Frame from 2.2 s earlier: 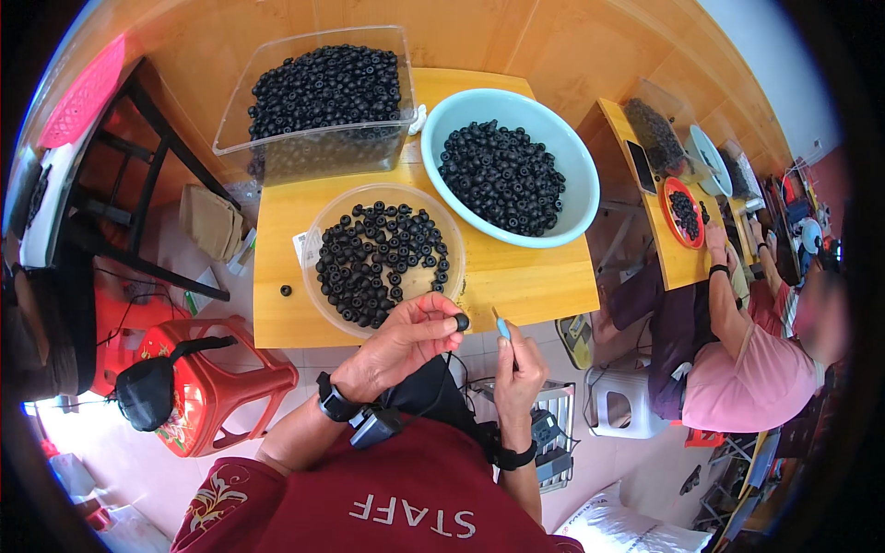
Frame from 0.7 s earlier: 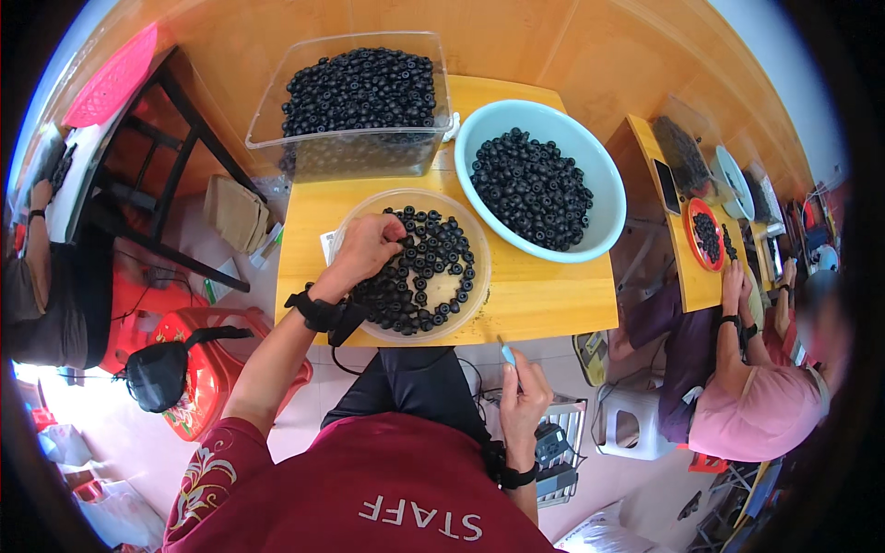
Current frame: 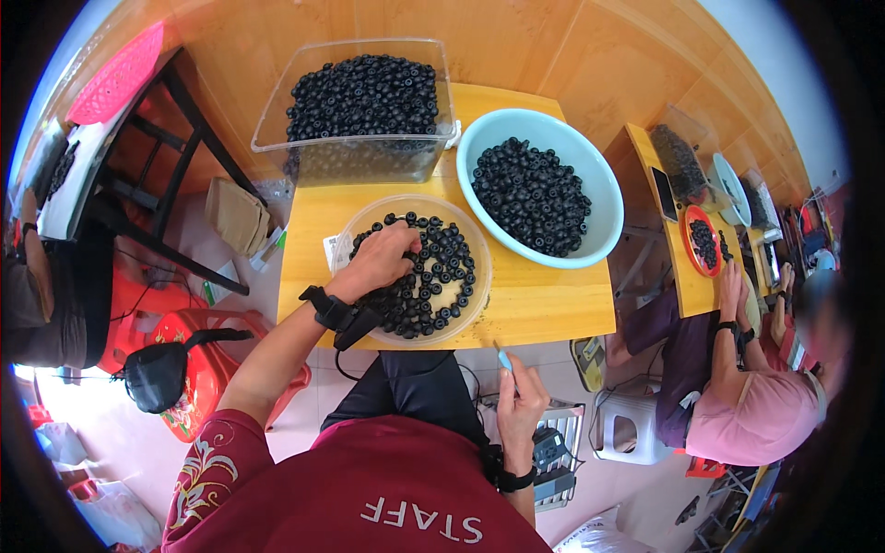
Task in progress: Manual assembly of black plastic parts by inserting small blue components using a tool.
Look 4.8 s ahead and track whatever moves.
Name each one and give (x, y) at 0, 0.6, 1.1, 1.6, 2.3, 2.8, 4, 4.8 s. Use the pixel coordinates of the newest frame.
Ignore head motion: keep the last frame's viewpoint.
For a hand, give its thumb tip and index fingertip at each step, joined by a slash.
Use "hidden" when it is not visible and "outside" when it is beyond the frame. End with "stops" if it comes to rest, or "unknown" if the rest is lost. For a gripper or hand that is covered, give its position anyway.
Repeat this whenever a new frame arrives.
small blue-handled tool: (503, 359) (499, 357) (509, 355) (490, 356) (498, 361) (523, 350) (507, 356) (503, 347)
black plastic ring: hidden (440, 295) (457, 326) (471, 333) (482, 345) (482, 344) hidden hidden
black plastic ring: hidden hidden hidden hidden hidden hidden (434, 287) (465, 313)
left hand: (405, 260)/(413, 248) (433, 303)/(448, 284) (454, 330)/(475, 313) (462, 336)/(471, 321) (474, 343)/(476, 333) (473, 344)/(476, 333) (432, 292)/(435, 277) (460, 317)/(464, 299)
right hand: (507, 370)/(510, 356) (501, 368)/(505, 355) (512, 367)/(514, 351) (489, 367)/(498, 351) (498, 369)/(506, 351) (525, 360)/(530, 349) (510, 368)/(514, 355) (506, 357)/(510, 343)

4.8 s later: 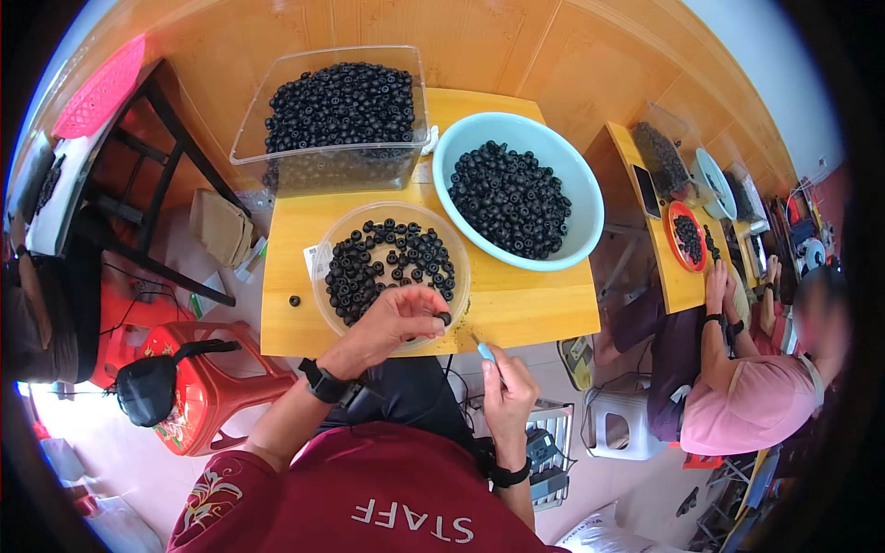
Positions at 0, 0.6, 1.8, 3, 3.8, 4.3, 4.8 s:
black plastic ring: (444, 319) (453, 333) (455, 337) hidden hidden hidden hidden
black plastic ring: hidden hidden hidden hidden (430, 289) (447, 328) (456, 335)
left hand: (439, 323)/(442, 305) (444, 336)/(449, 321) (454, 335)/(461, 332) (408, 290)/(404, 277) (424, 289)/(428, 279) (442, 328)/(447, 312) (449, 336)/(454, 323)
right hand: (487, 361)/(490, 347) (471, 362)/(477, 345) (502, 362)/(505, 350) (492, 374)/(495, 364) (493, 375)/(496, 364) (480, 364)/(483, 347) (478, 362)/(484, 343)

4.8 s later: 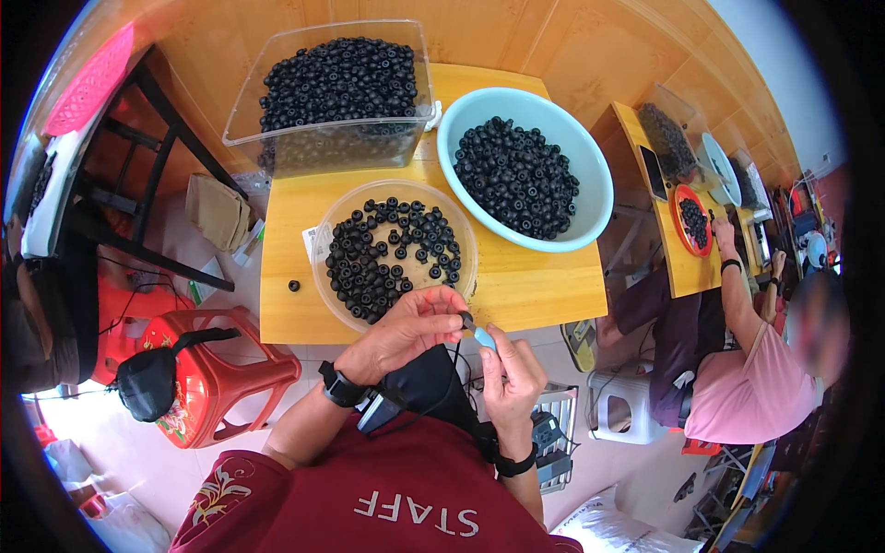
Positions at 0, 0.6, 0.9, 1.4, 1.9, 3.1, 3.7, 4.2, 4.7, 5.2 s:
small blue-handled tool: (484, 337) (486, 340) (516, 330) (502, 335) (508, 342) (497, 342) (483, 340) (512, 322) (508, 333) (501, 335)
black plastic ring: (465, 319) (469, 325) (472, 347) (485, 298) hidden hidden hidden hidden hidden hidden
black plastic ring: hidden hidden hidden hidden hidden (437, 300) (465, 321) (477, 346) (469, 317) (464, 322)
left hand: (458, 320)/(462, 306) (462, 322)/(461, 312) (464, 346)/(464, 333) (480, 293)/(481, 287) (441, 244)/(448, 226) (427, 302)/(438, 293) (454, 321)/(462, 306) (467, 341)/(471, 329) (460, 318)/(472, 302) (464, 323)/(468, 314)
right hand: (486, 347)/(493, 328) (484, 350)/(493, 331) (520, 339)/(523, 326) (507, 346)/(510, 332) (512, 353)/(513, 342) (499, 351)/(501, 337) (480, 351)/(490, 334) (513, 337)/(517, 322) (513, 344)/(514, 332) (505, 347)/(508, 334)

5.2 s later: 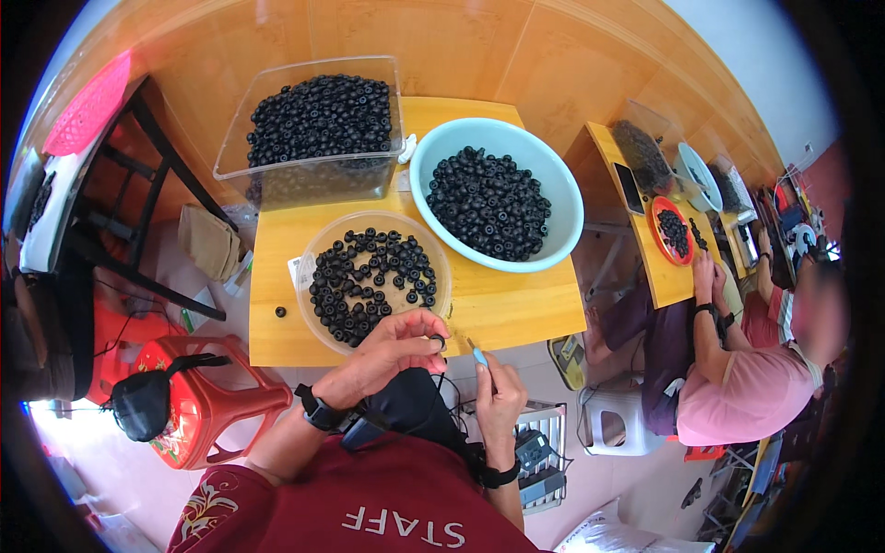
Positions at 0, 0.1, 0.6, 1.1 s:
left hand: (437, 344)/(441, 336) (438, 343)/(442, 335) (473, 205)/(455, 169) (351, 256)/(358, 237)

